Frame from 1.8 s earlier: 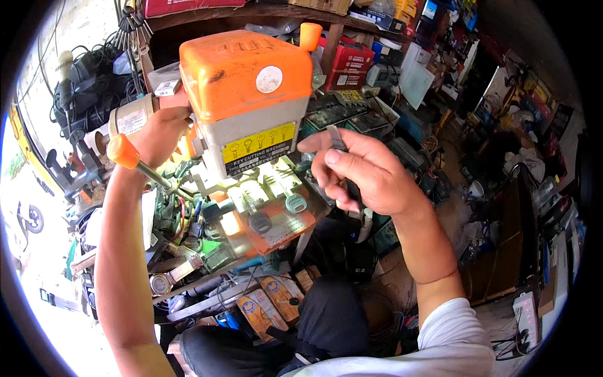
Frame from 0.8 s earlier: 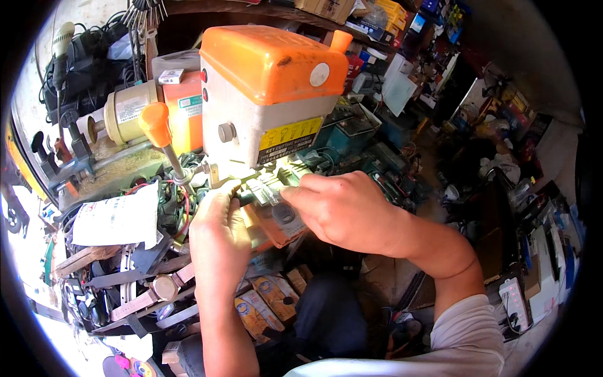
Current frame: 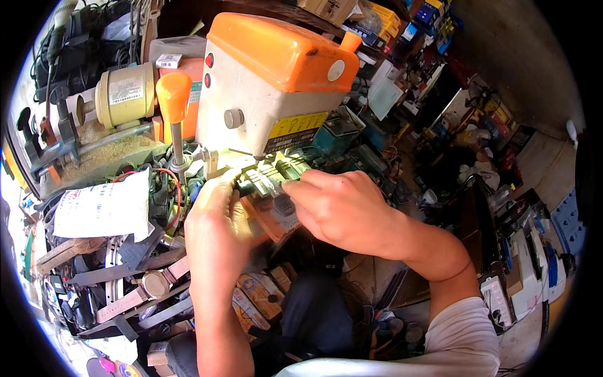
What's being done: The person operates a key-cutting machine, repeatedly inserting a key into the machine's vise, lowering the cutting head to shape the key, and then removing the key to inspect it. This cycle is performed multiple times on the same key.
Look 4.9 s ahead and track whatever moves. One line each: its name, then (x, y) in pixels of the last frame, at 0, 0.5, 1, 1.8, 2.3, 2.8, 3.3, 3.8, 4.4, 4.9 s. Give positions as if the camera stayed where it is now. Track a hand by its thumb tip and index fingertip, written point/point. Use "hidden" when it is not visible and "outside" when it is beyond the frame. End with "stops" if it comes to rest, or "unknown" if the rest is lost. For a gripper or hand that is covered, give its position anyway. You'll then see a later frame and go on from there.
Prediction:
black-headed key: (282, 201) (278, 201) (281, 201) (274, 193) (276, 195) (267, 189) (276, 215) hidden hidden (353, 170)
dark green vise clamp knob: (233, 185) (236, 189) (239, 188) (241, 188) (242, 187) (239, 188) (232, 193) hidden hidden (257, 181)
left hand: (234, 196)/(235, 176) (233, 199)/(234, 175) (236, 200)/(239, 179) (237, 203)/(239, 185) (238, 204)/(238, 185) (232, 201)/(236, 183) (217, 178)/(218, 179) (179, 181)/(185, 204) (228, 214)/(226, 183) (90, 151)/(117, 141)
right hand: (303, 206)/(307, 201) (300, 207)/(302, 202) (297, 201)/(300, 196) (291, 191)/(294, 185) (288, 200)/(297, 198) (283, 190)/(287, 185) (288, 223)/(295, 212) (250, 198)/(247, 192) (264, 203)/(266, 190) (351, 191)/(365, 162)

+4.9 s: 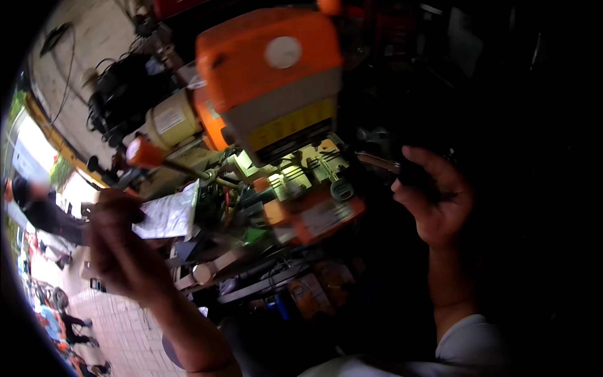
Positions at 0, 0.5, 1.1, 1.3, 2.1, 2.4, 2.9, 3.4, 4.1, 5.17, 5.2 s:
black-headed key: (388, 166) (413, 211) hidden hidden (303, 220) (304, 216) (306, 210) (289, 188) stops
small flat metal file: hidden hidden hidden hidden hidden hidden hidden hidden (347, 14) (370, 6) (370, 6)
dark green vise clamp knob: (249, 197) hidden hidden hidden (265, 200) (268, 200) (268, 197) (268, 196) (247, 182) stops
lever with tapered orange knob: (329, 6) (329, 6) (329, 6) (329, 6) (329, 6) (329, 6) (329, 6) (329, 6) (330, 11) (345, 12) (346, 11)
lever with rounded orange knob: (144, 154) (144, 154) (144, 154) (144, 154) (144, 154) (144, 154) (144, 154) (144, 154) (144, 154) (150, 111) (149, 111)
orange sliding vise carriage: (317, 215) (317, 215) (317, 215) (317, 215) (317, 215) (317, 215) (317, 215) (317, 215) (317, 215) (315, 194) (315, 194)
left hand: (104, 212)/(126, 195) (86, 122)/(84, 110) (69, 98)/(73, 95) (101, 86)/(106, 89) (264, 202)/(259, 192) (252, 181)/(263, 210) (265, 201)/(263, 189) (258, 218)/(258, 189) (199, 86)/(203, 65) (206, 69)/(204, 46) (206, 69)/(204, 46)
right hand: (389, 193)/(403, 154) (422, 214)/(422, 204) (426, 228)/(423, 219) (425, 225)/(427, 212) (321, 235)/(323, 224) (321, 223)/(317, 212) (326, 224)/(294, 190) (313, 228)/(287, 178) (309, 60)/(323, 2) (317, 39)/(337, 15) (318, 39)/(339, 16)

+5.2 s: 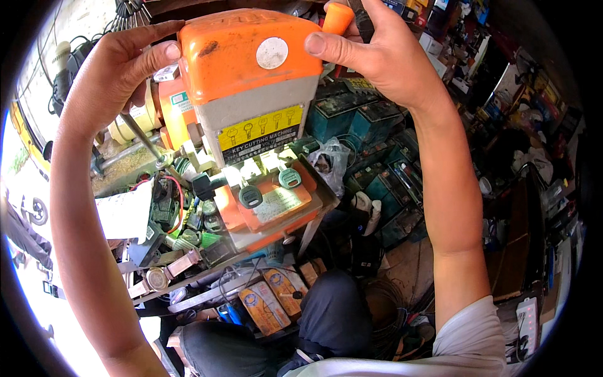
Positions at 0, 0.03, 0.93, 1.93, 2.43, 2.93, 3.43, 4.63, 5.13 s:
small flat metal file: (362, 19) (362, 19) (363, 21) (363, 19) (369, 23) (376, 28) (375, 28) (397, 63) (312, 177)
lever with tapered orange knob: (337, 19) (338, 19) (333, 15) (334, 15) (348, 26) (356, 32) (355, 29) (323, 9) (323, 9)
lever with rounded orange knob: (108, 92) (108, 92) (111, 90) (112, 89) (113, 85) (115, 84) (111, 85) (115, 136) (115, 136)
orange sliding vise carriage: (270, 200) (270, 200) (270, 201) (268, 199) (267, 196) (267, 197) (264, 196) (279, 219) (279, 219)
left hand: (180, 52)/(179, 29) (180, 52)/(179, 29) (186, 52)/(181, 30) (179, 52)/(174, 27) (184, 50)/(178, 30) (182, 48)/(178, 29) (180, 47)/(173, 28) (173, 107)/(185, 100) (92, 164)/(104, 141)
right hand: (306, 40)/(325, 21) (306, 40)/(326, 23) (307, 41)/(323, 12) (306, 36)/(323, 12) (312, 40)/(340, 25) (315, 48)/(334, 29) (316, 48)/(338, 28) (355, 58)/(362, 53) (321, 185)/(303, 179)

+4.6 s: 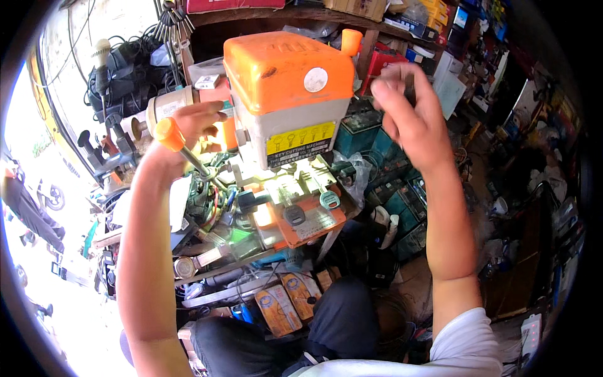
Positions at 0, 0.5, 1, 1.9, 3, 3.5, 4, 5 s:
black-headed key: (293, 212) (293, 212) (290, 213) (285, 212) (282, 210) (286, 214) (338, 219) (386, 222)
small flat metal file: (409, 90) (335, 184) hidden hidden hidden (314, 223) hidden hidden
dark green vise clamp knob: (248, 202) (248, 202) (255, 200) (260, 198) (259, 197) (262, 199) (252, 191) (234, 175)
orange sliding vise carriage: (305, 220) (305, 220) (305, 220) (297, 225) (295, 224) (289, 199) stops
left hand: (214, 116)/(224, 110) (140, 157)/(152, 139) (251, 196)/(251, 188) (254, 198)/(251, 185) (252, 198)/(250, 184) (253, 195)/(254, 194) (212, 196)/(217, 208) (147, 108)/(124, 91)
right hand: (374, 86)/(381, 80) (343, 191)/(327, 186) (316, 212)/(309, 199) (307, 217)/(313, 209) (297, 207)/(308, 207) (294, 222)/(301, 197) (261, 207)/(262, 200) (398, 229)/(399, 221)

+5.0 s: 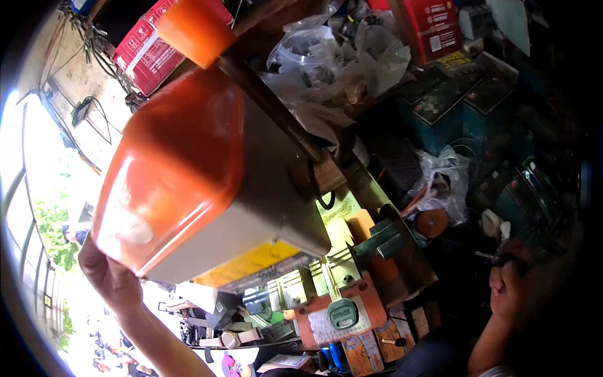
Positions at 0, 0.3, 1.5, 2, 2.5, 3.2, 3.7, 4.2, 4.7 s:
black-headed key: (490, 256) (485, 249) (426, 331) (367, 353) (358, 358) (348, 362) (340, 365) (334, 367) (321, 368)
small flat metal file: hidden hidden (472, 365) outside (399, 373) (387, 351) (355, 356) (341, 354) (348, 366)
left hand: (107, 253)/(109, 221) (88, 273)/(75, 254) (148, 363)/(154, 338) (342, 376)/(371, 360) (330, 345)/(352, 340) (332, 360)/(341, 356) (329, 353)/(337, 347) (327, 354)/(338, 345) (301, 357)/(310, 341)
right hand: (505, 264)/(508, 248) (499, 250)/(498, 240) (436, 347)/(449, 338) (376, 373)/(387, 364) (353, 369)/(345, 365) (357, 360)/(361, 353) (359, 364)/(359, 354) (359, 372)/(346, 365) outside/(352, 374)

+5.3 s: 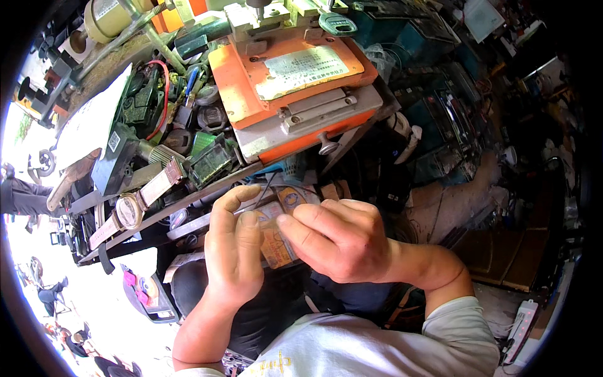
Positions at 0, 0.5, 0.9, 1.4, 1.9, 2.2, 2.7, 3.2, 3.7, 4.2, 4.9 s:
black-headed key: (269, 227) (269, 227) (291, 214) (277, 225) (268, 228) (261, 230) (262, 226) (261, 222) (261, 216) (275, 213) (288, 211)
small flat metal file: (265, 191) (265, 191) (331, 213) (296, 217) (275, 201) (290, 221) (263, 184) (261, 182) (279, 206) (274, 199) (268, 191)
left hand: (248, 214)/(249, 190) (251, 214)/(252, 188) (265, 224)/(269, 215) (253, 224)/(268, 216) (254, 218)/(264, 200) (235, 224)/(239, 198) (244, 222)/(251, 199) (237, 218)/(235, 188) (235, 225)/(231, 197) (285, 224)/(282, 210) (292, 218)/(291, 212)
right hand: (299, 237)/(291, 218) (299, 235)/(291, 219) (302, 221)/(300, 204) (300, 229)/(303, 207) (299, 236)/(285, 220) (316, 231)/(306, 214) (297, 235)/(277, 223) (297, 232)/(282, 218) (313, 220)/(298, 205) (158, 149)/(122, 68) (322, 11)/(323, 19)

